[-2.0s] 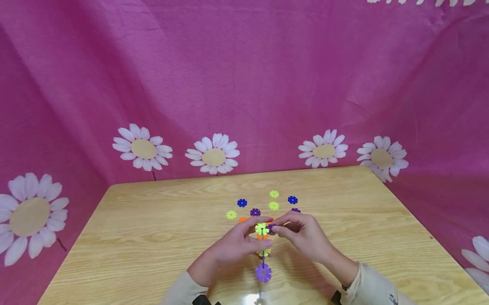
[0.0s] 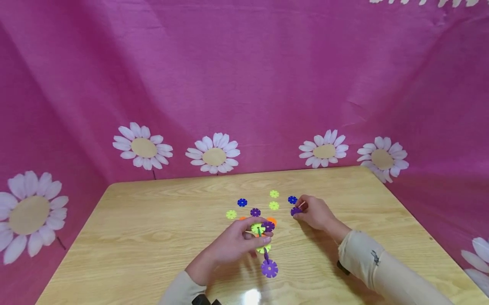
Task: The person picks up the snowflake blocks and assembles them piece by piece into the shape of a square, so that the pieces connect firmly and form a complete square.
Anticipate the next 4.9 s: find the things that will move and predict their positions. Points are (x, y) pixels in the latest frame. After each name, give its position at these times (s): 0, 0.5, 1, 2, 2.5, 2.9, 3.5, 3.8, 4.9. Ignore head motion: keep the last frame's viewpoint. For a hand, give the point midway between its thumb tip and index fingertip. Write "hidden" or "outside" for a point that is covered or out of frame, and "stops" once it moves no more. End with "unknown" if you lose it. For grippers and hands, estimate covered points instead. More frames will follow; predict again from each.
purple snowflake block: (296, 211) (288, 211) (281, 218) (279, 224) (277, 227) (277, 228) (276, 229) (275, 227) (265, 227)
right hand: (296, 209) (291, 207) (285, 212) (282, 221) (278, 224) (278, 225) (278, 227) (278, 224) (285, 218)

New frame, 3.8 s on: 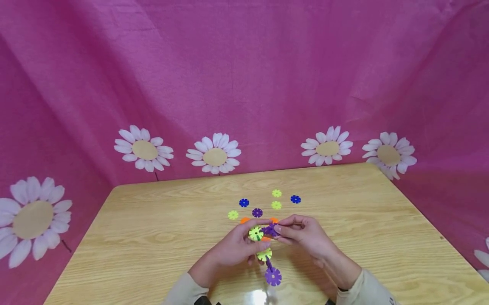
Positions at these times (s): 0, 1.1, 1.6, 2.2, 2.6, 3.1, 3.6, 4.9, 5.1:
snowflake block assembly: (264, 254) (255, 254) (256, 256) (254, 255) stops
purple snowflake block: (274, 230) (263, 229) (263, 231) (261, 232) (262, 234) (262, 233) stops
blue snowflake block: (295, 199) (295, 199) (295, 199) (294, 200) (295, 199) (294, 200) (293, 203) (277, 225) (277, 226)
left hand: (274, 227) (268, 224) (268, 226) (265, 226) (267, 228) (267, 226) (266, 225) stops
right hand: (279, 225) (286, 219) (295, 198) (295, 195) (295, 198) (294, 195) (295, 199) (280, 220) (279, 222)

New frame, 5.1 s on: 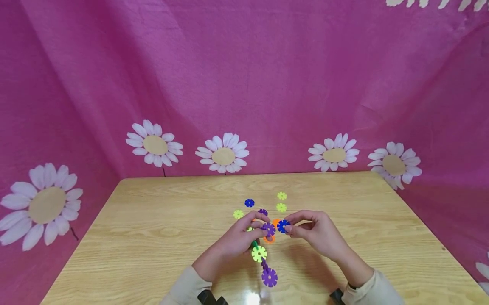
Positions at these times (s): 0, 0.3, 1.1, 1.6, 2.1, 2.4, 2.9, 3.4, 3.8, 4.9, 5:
snowflake block assembly: (259, 252) (258, 254) (257, 257) (257, 258) stops
yellow-green snowflake block: (281, 208) (281, 208) (281, 208) (281, 208) (281, 208) (281, 208) (281, 208) (281, 206) (283, 205) (287, 220) (287, 221)
left hand: (271, 222) (272, 223) (274, 228) stops
right hand: (286, 222) (285, 223) (284, 229) (282, 230) (282, 223) (285, 211) (287, 193) (281, 205) (284, 203) (289, 213) (290, 214)

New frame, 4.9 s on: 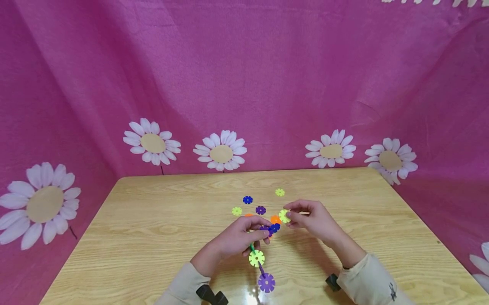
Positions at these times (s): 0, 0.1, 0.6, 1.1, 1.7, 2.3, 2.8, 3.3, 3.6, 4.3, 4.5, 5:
snowflake block assembly: (256, 258) (256, 257) (255, 256) (255, 255) (259, 263) (256, 272) (256, 269) (255, 267) (255, 268) (254, 269) (253, 269) (251, 266)
purple snowflake block: (266, 231) (266, 231) (265, 229) (265, 231) (265, 233) (269, 252) (268, 250) (266, 249) (266, 250) (265, 252) (265, 252) (262, 250)
blue snowflake block: (274, 228) (274, 228) (273, 227) (271, 228) (273, 229) (273, 242) (273, 238) (270, 237) (270, 238) (270, 239) stops
yellow-green snowflake block: (284, 216) (284, 218) (285, 223) (282, 226) (283, 226) (280, 234) (279, 230) (276, 230) (276, 230) (274, 232) (273, 232) (270, 230)
right hand: (287, 210) (287, 211) (286, 216) (284, 220) (283, 218) (281, 221) (281, 220) (281, 216) (286, 207) (282, 193) stops

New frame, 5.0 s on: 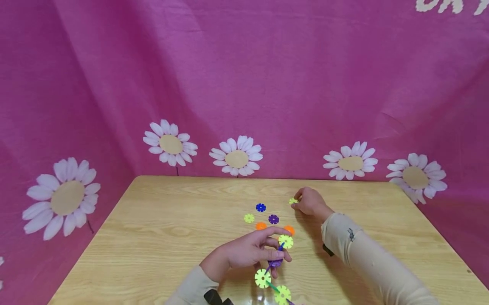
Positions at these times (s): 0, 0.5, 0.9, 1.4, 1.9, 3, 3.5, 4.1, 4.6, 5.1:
snowflake block assembly: (263, 277) (264, 276) (266, 276) (266, 276) (266, 276) (271, 267) (272, 270) (273, 274) (274, 273) (279, 275)
purple snowflake block: (275, 261) (275, 260) (277, 260) (277, 260) (276, 259) (277, 249) (278, 252) (280, 255) (279, 254) (283, 255)
blue snowflake block: (280, 248) (281, 246) (282, 246) (281, 245) (281, 244) (279, 236) (281, 238) (282, 240) stops
yellow-green snowflake block: (286, 241) (285, 239) (287, 239) (286, 239) (285, 238) (280, 228) (283, 231) stops
yellow-green snowflake block: (293, 201) (293, 201) (295, 204) (300, 213) (301, 222) (296, 230) (292, 232) stops
left hand: (288, 240) (289, 238) (290, 237) (290, 237) (289, 236) (285, 225) (287, 228) (288, 230) (288, 230) (291, 232)
right hand: (295, 201) (296, 197) (298, 200) (303, 209) (304, 218) (300, 227) (298, 230) stops

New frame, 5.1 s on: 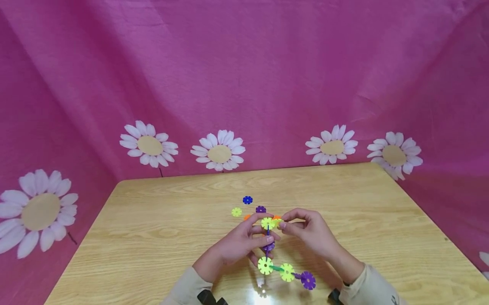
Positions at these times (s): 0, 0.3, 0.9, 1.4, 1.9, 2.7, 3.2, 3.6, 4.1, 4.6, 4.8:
snowflake block assembly: (266, 265) (264, 262) (262, 260) (261, 259) stops
purple snowflake block: (268, 246) (267, 244) (264, 241) (263, 241) (263, 241) (263, 240) (263, 240) (264, 241) (263, 240) stops
blue snowflake block: (268, 232) (266, 230) (264, 228) (263, 227) (263, 227) (262, 227) (262, 226) (264, 228) (263, 226) (260, 224) (260, 224)
yellow-green snowflake block: (267, 223) (266, 221) (263, 219) (262, 219) (262, 219) (261, 218) (261, 218) (264, 219) (263, 218) stops
yellow-green snowflake block: (277, 223) (276, 220) (273, 218) (273, 218) (273, 218) (272, 218) (271, 217) (274, 219) (273, 219) (270, 216) (270, 216)
left hand: (275, 222) (273, 219) (270, 218) (269, 218) (269, 217) (269, 217) (268, 217) (271, 218) (269, 216) stops
right hand: (282, 220) (282, 220) (279, 212) (277, 217) (281, 213) (288, 211) (289, 215) (289, 216) (287, 217) stops

